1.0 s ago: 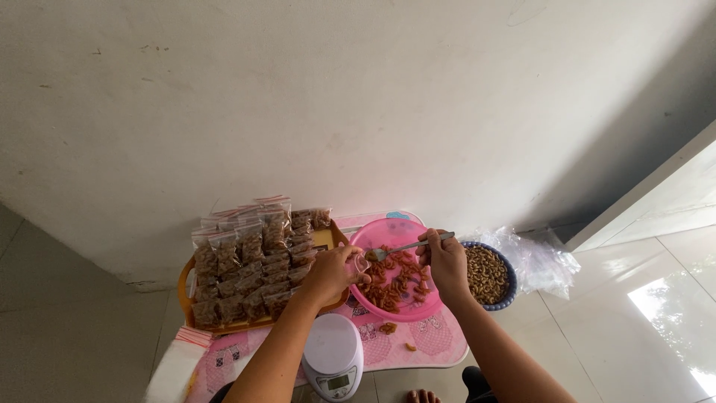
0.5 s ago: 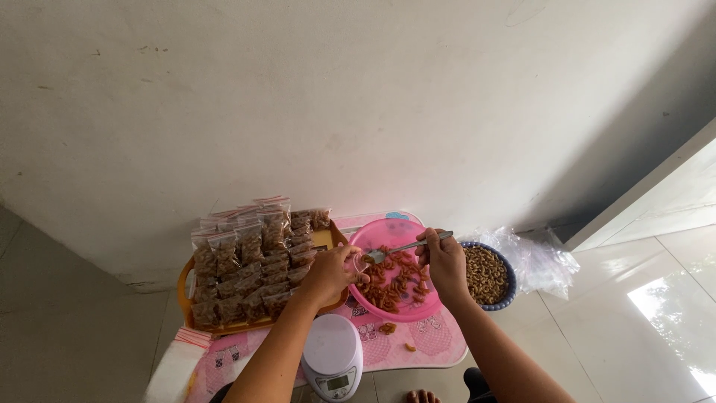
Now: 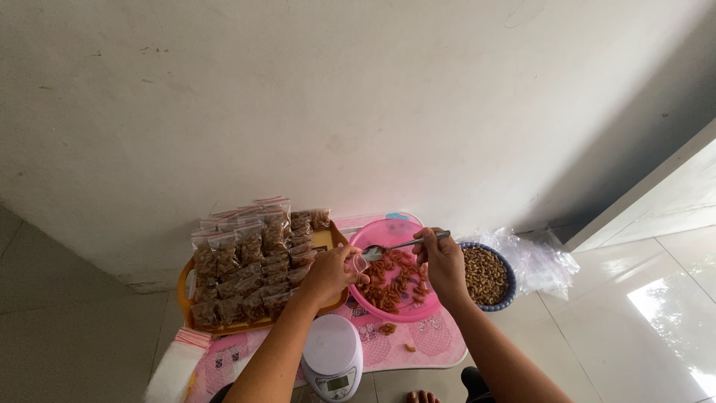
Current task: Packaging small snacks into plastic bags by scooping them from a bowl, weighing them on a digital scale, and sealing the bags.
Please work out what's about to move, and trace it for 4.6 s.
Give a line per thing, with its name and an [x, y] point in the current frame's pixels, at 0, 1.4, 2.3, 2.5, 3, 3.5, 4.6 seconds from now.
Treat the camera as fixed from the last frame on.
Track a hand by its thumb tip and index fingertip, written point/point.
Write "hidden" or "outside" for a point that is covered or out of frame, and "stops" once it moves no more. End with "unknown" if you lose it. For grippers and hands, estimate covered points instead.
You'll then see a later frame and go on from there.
metal spoon: [405, 244] [414, 247] [408, 246] [409, 246] [406, 244] [415, 277] [414, 245]
right hand: [427, 230]/[414, 241] [442, 230]/[426, 239] [434, 230]/[418, 241] [436, 230]/[419, 240] [427, 228]/[414, 239] [424, 266]/[424, 266] [438, 229]/[423, 240]

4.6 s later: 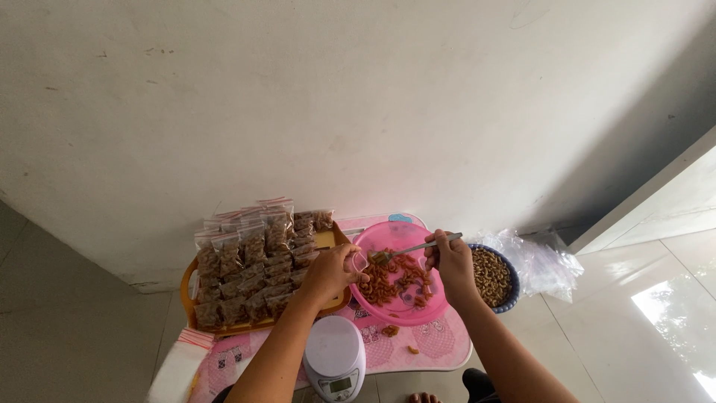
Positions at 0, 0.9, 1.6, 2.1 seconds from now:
metal spoon: [417, 246] [408, 245] [415, 258] [403, 263]
right hand: [442, 230]/[426, 241] [432, 229]/[417, 241] [427, 249]/[420, 257] [421, 251]/[415, 260]

